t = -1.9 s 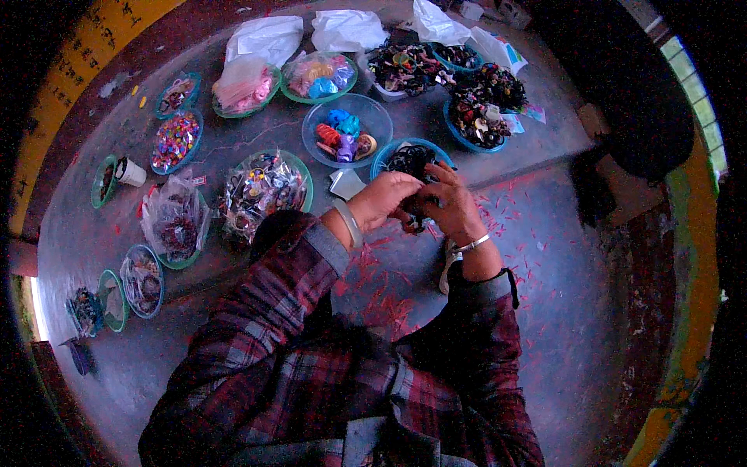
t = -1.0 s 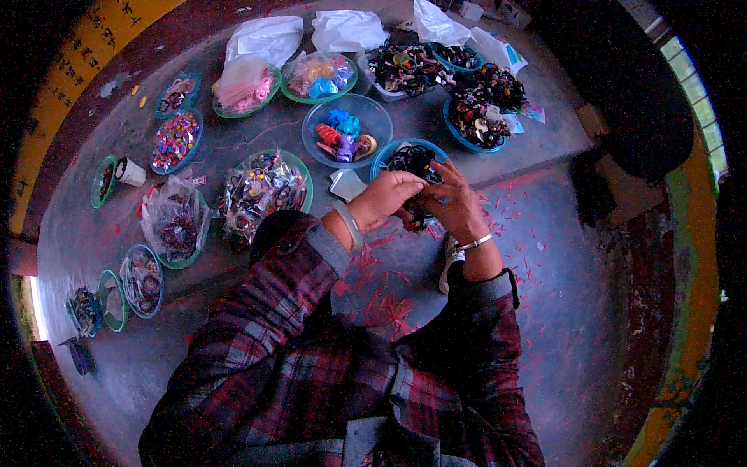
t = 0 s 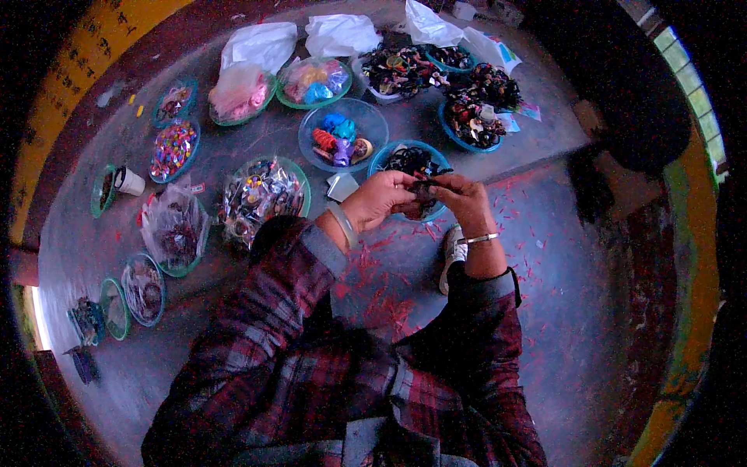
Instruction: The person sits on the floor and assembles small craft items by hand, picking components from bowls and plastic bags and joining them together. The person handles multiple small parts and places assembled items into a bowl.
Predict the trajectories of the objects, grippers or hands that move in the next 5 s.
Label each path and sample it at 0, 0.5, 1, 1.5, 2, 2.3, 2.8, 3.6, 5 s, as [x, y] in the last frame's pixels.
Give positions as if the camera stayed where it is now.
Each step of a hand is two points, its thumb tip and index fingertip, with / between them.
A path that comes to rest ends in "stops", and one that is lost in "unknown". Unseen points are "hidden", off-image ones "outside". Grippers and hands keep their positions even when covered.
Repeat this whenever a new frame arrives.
bunch of black hair ties with charms: [419, 196] [419, 185] [430, 181] [431, 180] [438, 178] [441, 175] [425, 181] stops
left hand: [416, 195]/[424, 186] [413, 180]/[425, 173] [415, 175]/[421, 176] [422, 189]/[425, 194] [417, 188]/[423, 189] [419, 185]/[423, 187] [418, 179]/[421, 181] [417, 178]/[419, 177] [420, 190]/[425, 184]
right hand: [433, 190]/[432, 184] [433, 183]/[436, 178] [456, 174]/[451, 173] [451, 175]/[449, 173] [460, 171]/[458, 169] [465, 170]/[463, 168] [441, 176]/[439, 171] [434, 181]/[431, 176] [440, 185]/[445, 178]

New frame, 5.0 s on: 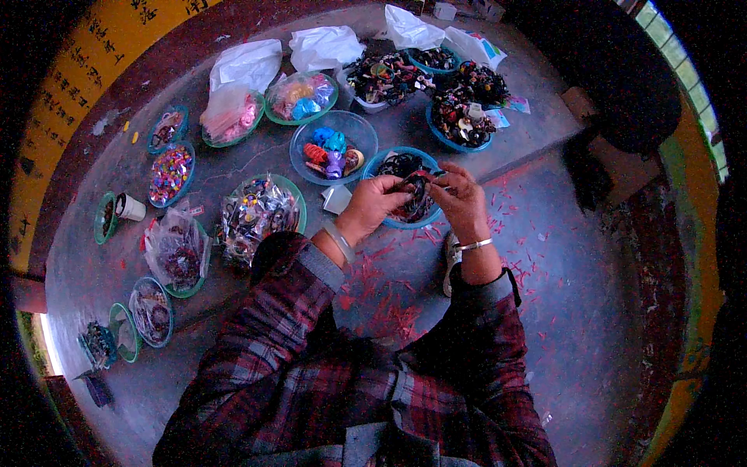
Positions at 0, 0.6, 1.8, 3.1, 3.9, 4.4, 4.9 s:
bunch of black hair ties with charms: [414, 190] [415, 196] [417, 205] [418, 213] [411, 210] stops
left hand: [410, 196]/[415, 189] [414, 201]/[419, 191] [419, 209]/[425, 196] [419, 215]/[427, 200] [412, 206]/[421, 193] [417, 207]/[424, 196] [412, 205]/[417, 202]
right hand: [430, 189]/[434, 181] [432, 195]/[430, 185] [433, 204]/[426, 194] [428, 208]/[427, 199] [420, 215]/[420, 184] [428, 212]/[417, 194] [421, 208]/[413, 190]

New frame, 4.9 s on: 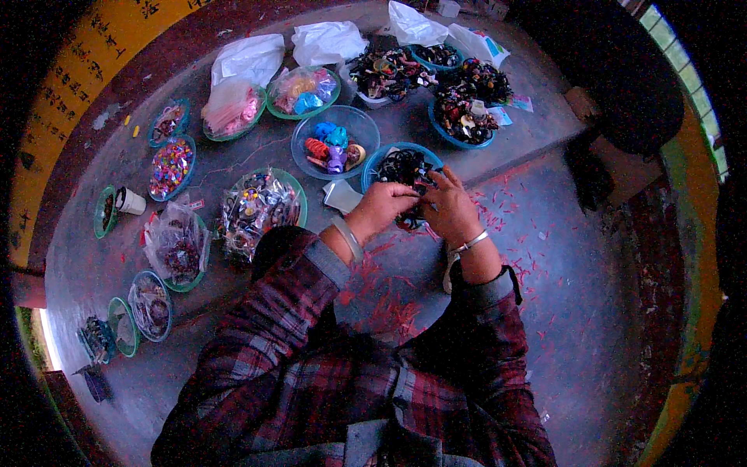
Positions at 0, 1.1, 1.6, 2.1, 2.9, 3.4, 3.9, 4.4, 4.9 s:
bunch of black hair ties with charms: [414, 211] [413, 192] [416, 190] [423, 189] [421, 186] [417, 201] stops
left hand: [414, 201]/[418, 198] [402, 179]/[412, 179] [401, 172]/[415, 175] [412, 176]/[421, 175] [402, 171]/[416, 169] [413, 182]/[425, 185] [414, 195]/[425, 188] [414, 199]/[423, 193] [415, 204]/[426, 195]
right hand: [423, 204]/[415, 186] [428, 182]/[426, 182] [435, 179]/[433, 180] [437, 180]/[438, 182] [442, 176]/[443, 175] [425, 187]/[428, 178] [422, 195]/[427, 190] [424, 196]/[426, 194] [427, 199]/[427, 199]

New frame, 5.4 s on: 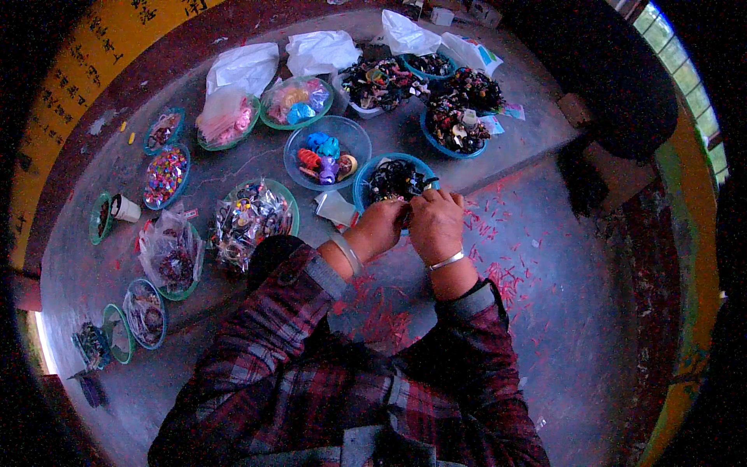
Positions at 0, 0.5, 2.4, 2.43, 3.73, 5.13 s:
left hand: [404, 216]/[413, 209] [407, 205]/[411, 202] [396, 197]/[406, 200] [396, 197]/[406, 201] [392, 201]/[403, 204] [397, 210]/[407, 213]
right hand: [416, 209]/[416, 209] [422, 201]/[423, 197] [504, 363]/[506, 352] [501, 368]/[504, 357] [526, 338]/[522, 321] [501, 335]/[507, 325]

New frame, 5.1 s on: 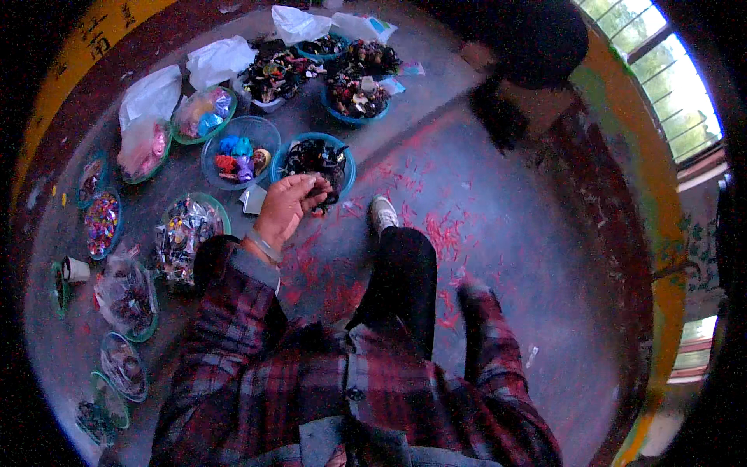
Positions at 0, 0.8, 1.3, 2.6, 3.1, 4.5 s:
right hand: [455, 276]/[458, 266] [422, 206]/[413, 204] [338, 182]/[336, 179] [343, 186]/[338, 180] [345, 187]/[337, 182] [344, 177]/[341, 173]

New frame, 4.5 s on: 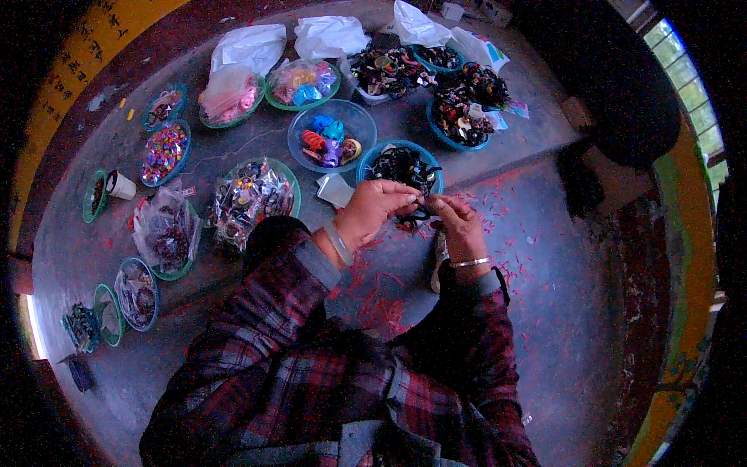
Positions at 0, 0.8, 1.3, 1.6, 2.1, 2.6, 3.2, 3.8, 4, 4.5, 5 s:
left hand: [410, 194]/[418, 194] [410, 193]/[418, 194] [412, 195]/[421, 194] [411, 197]/[421, 194] [410, 197]/[418, 195] [415, 201]/[421, 200] [418, 203]/[422, 209] [411, 193]/[417, 197] [412, 194]/[416, 202] [415, 200]/[418, 209] [417, 207]/[427, 210]
right hand: [438, 204]/[435, 198] [433, 210]/[434, 205] [444, 206]/[440, 200] [444, 206]/[441, 205] [443, 205]/[440, 202] [439, 204]/[436, 202] [438, 207]/[437, 204] [437, 210]/[435, 204] [437, 211]/[438, 204] [427, 218]/[430, 203] [434, 214]/[435, 207]

